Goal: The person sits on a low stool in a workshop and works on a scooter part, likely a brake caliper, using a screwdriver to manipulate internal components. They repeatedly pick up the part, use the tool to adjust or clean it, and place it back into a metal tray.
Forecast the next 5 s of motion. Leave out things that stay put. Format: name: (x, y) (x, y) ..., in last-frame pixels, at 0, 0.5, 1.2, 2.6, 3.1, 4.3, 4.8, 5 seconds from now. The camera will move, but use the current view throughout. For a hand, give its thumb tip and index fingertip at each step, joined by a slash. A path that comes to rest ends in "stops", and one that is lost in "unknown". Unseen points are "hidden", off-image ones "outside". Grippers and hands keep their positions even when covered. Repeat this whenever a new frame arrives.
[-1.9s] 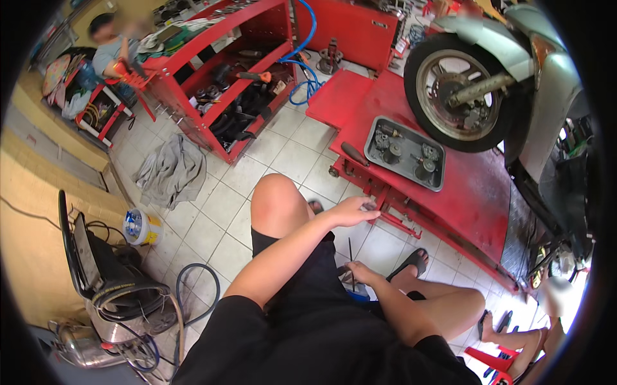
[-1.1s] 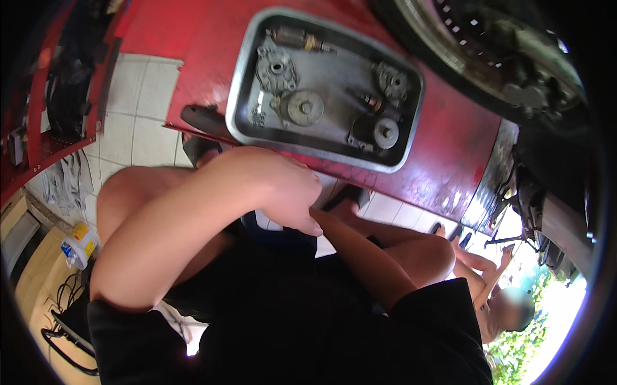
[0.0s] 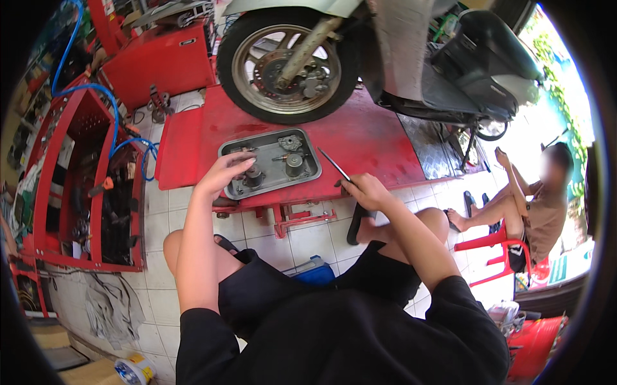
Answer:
long dark screwdriver shaft: (341, 172) (319, 144) (288, 175) (303, 145) (317, 134) (257, 141) (310, 131) (320, 143)
cylindrical metal motor housing: (254, 176) (254, 176) (254, 176) (252, 173) (245, 153) (201, 137) (231, 149) (250, 156)
motor armature with shaft: (242, 150) (242, 150) (242, 150) (242, 150) (242, 150) (257, 153) (281, 134) (287, 145)
left hand: (251, 160)/(255, 156) (230, 147)/(233, 145) (236, 150)/(233, 141) (247, 193)/(254, 167) (251, 162)/(245, 156) (228, 143)/(216, 132) (247, 157)/(237, 150) (260, 166)/(252, 156)
right hand: (343, 183)/(343, 187) (317, 149)/(318, 159) (303, 175)/(302, 172) (298, 148)/(291, 149) (309, 137)/(303, 140) (261, 156)/(264, 152) (302, 130)/(308, 140) (311, 143)/(317, 150)

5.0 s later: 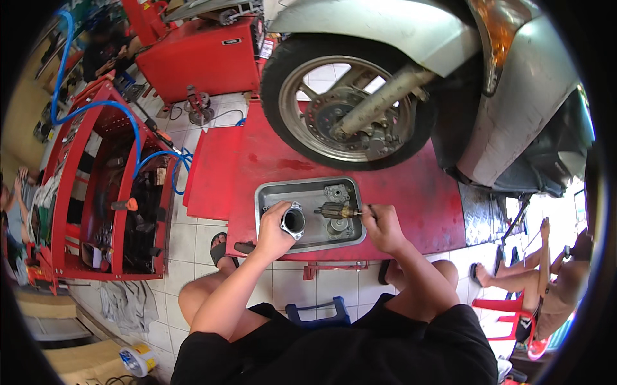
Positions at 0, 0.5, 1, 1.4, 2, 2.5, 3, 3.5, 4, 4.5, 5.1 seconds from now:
long dark screwdriver shaft: (373, 214) (338, 234) (336, 228) (332, 246) (321, 253) (325, 241) (351, 211) (306, 235) (279, 201) (365, 209) (371, 201)
cylindrical metal motor housing: (293, 220) (312, 230) (319, 240) (318, 237) (315, 240) (305, 231) (224, 185) (205, 198) (206, 194) (294, 217) (316, 217)
motor armature with shaft: (336, 210) (325, 229) (325, 235) (320, 238) (318, 240) (309, 232) (224, 179) (197, 186) (205, 183) (293, 206) (322, 210)
cast metal motor end cap: (275, 216) (275, 216) (275, 216) (275, 216) (275, 216) (275, 216) (275, 216) (275, 216) (277, 216) (354, 203) (352, 203)
left hand: (302, 224)/(296, 212) (304, 236)/(316, 216) (320, 249)/(324, 232) (324, 244)/(320, 224) (323, 246)/(318, 229) (310, 238)/(306, 217) (245, 179)/(235, 173) (216, 178)/(206, 177) (226, 179)/(216, 174) (317, 223)/(309, 210) (330, 232)/(313, 211)
right hand: (364, 212)/(368, 220) (342, 234)/(346, 230) (337, 232)/(344, 229) (329, 244)/(335, 239) (327, 249)/(331, 244) (321, 241)/(327, 232) (350, 214)/(358, 209) (308, 242)/(314, 230) (281, 225)/(288, 202) (377, 203)/(352, 201) (353, 226)/(353, 195)

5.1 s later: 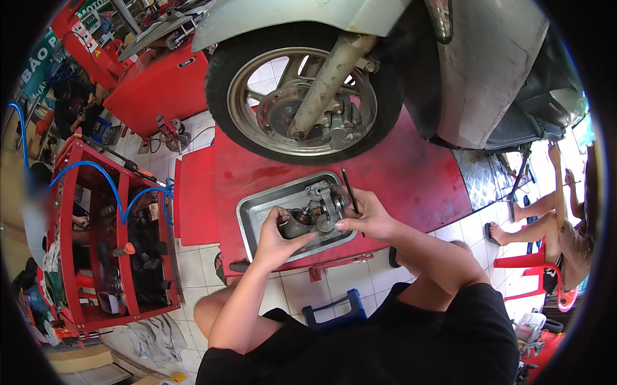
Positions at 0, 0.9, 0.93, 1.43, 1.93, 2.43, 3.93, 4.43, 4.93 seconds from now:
long dark screwdriver shaft: (351, 194) (332, 217) (332, 218) (333, 240) (331, 223) (335, 214) (336, 260) (343, 248) (343, 222)
cylindrical metal motor housing: (294, 225) (298, 239) (298, 239) (296, 248) (297, 244) (301, 243) (299, 257) (298, 246) (300, 244)
cast metal motor end cap: (325, 205) (326, 230) (327, 230) (324, 242) (323, 235) (322, 229) (316, 256) (318, 238) (325, 234)
left hand: (314, 236)/(293, 218) (309, 253)/(301, 229) (309, 253)/(302, 230) (305, 251)/(303, 237) (311, 255)/(300, 234) (314, 251)/(300, 234) (310, 263)/(304, 245) (310, 255)/(301, 234) (316, 255)/(303, 235)
right hand: (335, 227)/(332, 192) (331, 254)/(316, 215) (331, 256)/(316, 217) (332, 263)/(312, 226) (321, 261)/(320, 226) (318, 249)/(319, 224) (328, 275)/(314, 241) (328, 265)/(314, 224) (329, 259)/(322, 218)

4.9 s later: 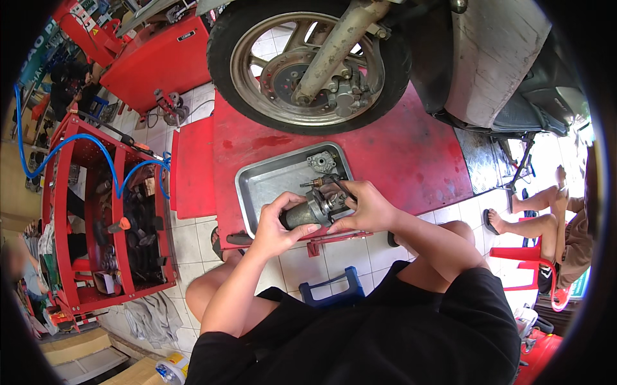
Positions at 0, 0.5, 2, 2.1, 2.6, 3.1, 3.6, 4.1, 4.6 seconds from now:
long dark screwdriver shaft: (346, 193) (347, 196) (359, 202) (359, 204) (364, 214) (335, 222) (314, 211) (275, 210) (276, 215)
cylindrical metal motor housing: (301, 215) (302, 220) (306, 224) (310, 227) (318, 219) (286, 206) (215, 183) (227, 181) (224, 188)
cast metal motor end cap: (329, 202) (329, 208) (317, 197) (321, 199) (326, 190) (301, 224) (230, 197) (227, 205) (223, 210)
left hand: (318, 227)/(305, 205) (317, 232)/(307, 209) (294, 208)/(311, 200) (298, 212)/(317, 204) (282, 198)/(320, 207) (263, 196)/(296, 193) (198, 184)/(219, 169) (193, 188)/(217, 168) (202, 192)/(212, 174)
right hand: (331, 231)/(324, 188) (336, 232)/(325, 193) (338, 221)/(340, 199) (336, 223)/(344, 206) (336, 204)/(356, 199) (309, 205)/(318, 225) (309, 224)/(321, 215) (281, 221)/(274, 211) (276, 222)/(275, 213)

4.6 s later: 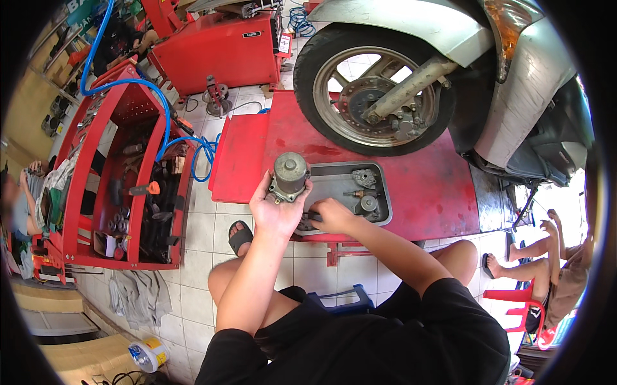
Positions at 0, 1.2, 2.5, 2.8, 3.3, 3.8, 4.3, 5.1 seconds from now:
long dark screwdriver shaft: (312, 217) (380, 214) (378, 221) stops
cylindrical metal motor housing: (289, 173) (353, 225) (345, 229) (345, 228) (347, 226) (348, 228) (348, 231) (349, 235)
cast metal motor end cap: (282, 193) (343, 211) (337, 216) (336, 215) (338, 213) (337, 216) (337, 219) (337, 222)
left hand: (267, 172)/(281, 158) (341, 195)/(360, 192) (336, 199)/(356, 195) (339, 200)/(355, 195) (340, 200)/(357, 195) (341, 201)/(357, 196) (342, 201)/(357, 196) (346, 204)/(359, 199)
right hand: (312, 223)/(312, 215) (379, 223)/(378, 210) (376, 231)/(373, 214) (377, 228)/(372, 213) (379, 227)/(372, 211) (375, 230)/(371, 212) (376, 230)/(370, 214) (375, 234)/(373, 217)

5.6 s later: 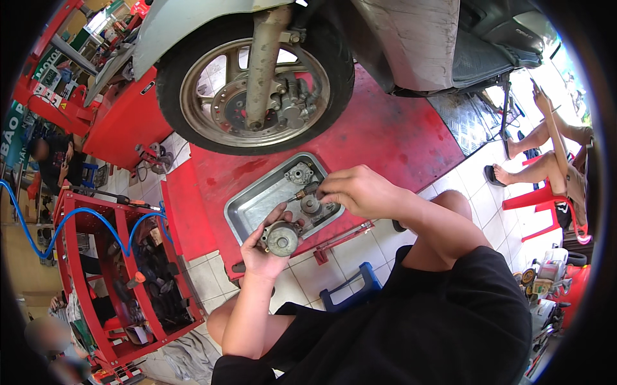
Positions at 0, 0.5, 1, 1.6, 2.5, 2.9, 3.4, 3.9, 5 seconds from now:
long dark screwdriver shaft: (321, 193) (335, 193) (323, 209) (321, 209) (313, 222) (318, 226) (317, 223) (319, 215) (325, 210)
cylindrical metal motor housing: (281, 240) (282, 241) (285, 240) (292, 240) (289, 238) (289, 238) (291, 239) (295, 240) (288, 234)
cast metal motor end cap: (266, 238) (268, 241) (270, 239) (278, 239) (275, 238) (275, 240) (277, 241) (279, 243) (271, 238)
left hand: (257, 226)/(283, 204) (261, 225)/(286, 210) (266, 223)/(288, 211) (272, 224)/(288, 211) (273, 223)/(289, 211) (270, 225)/(292, 212) (271, 226)/(294, 213) (274, 226)/(297, 214) (267, 224)/(291, 210)
right hand: (326, 199)/(322, 191) (331, 204)/(325, 205) (330, 212)/(319, 213) (317, 227)/(316, 214) (317, 238)/(310, 220) (321, 240)/(307, 220) (318, 235)/(308, 217) (316, 232)/(306, 214) (317, 224)/(309, 213)

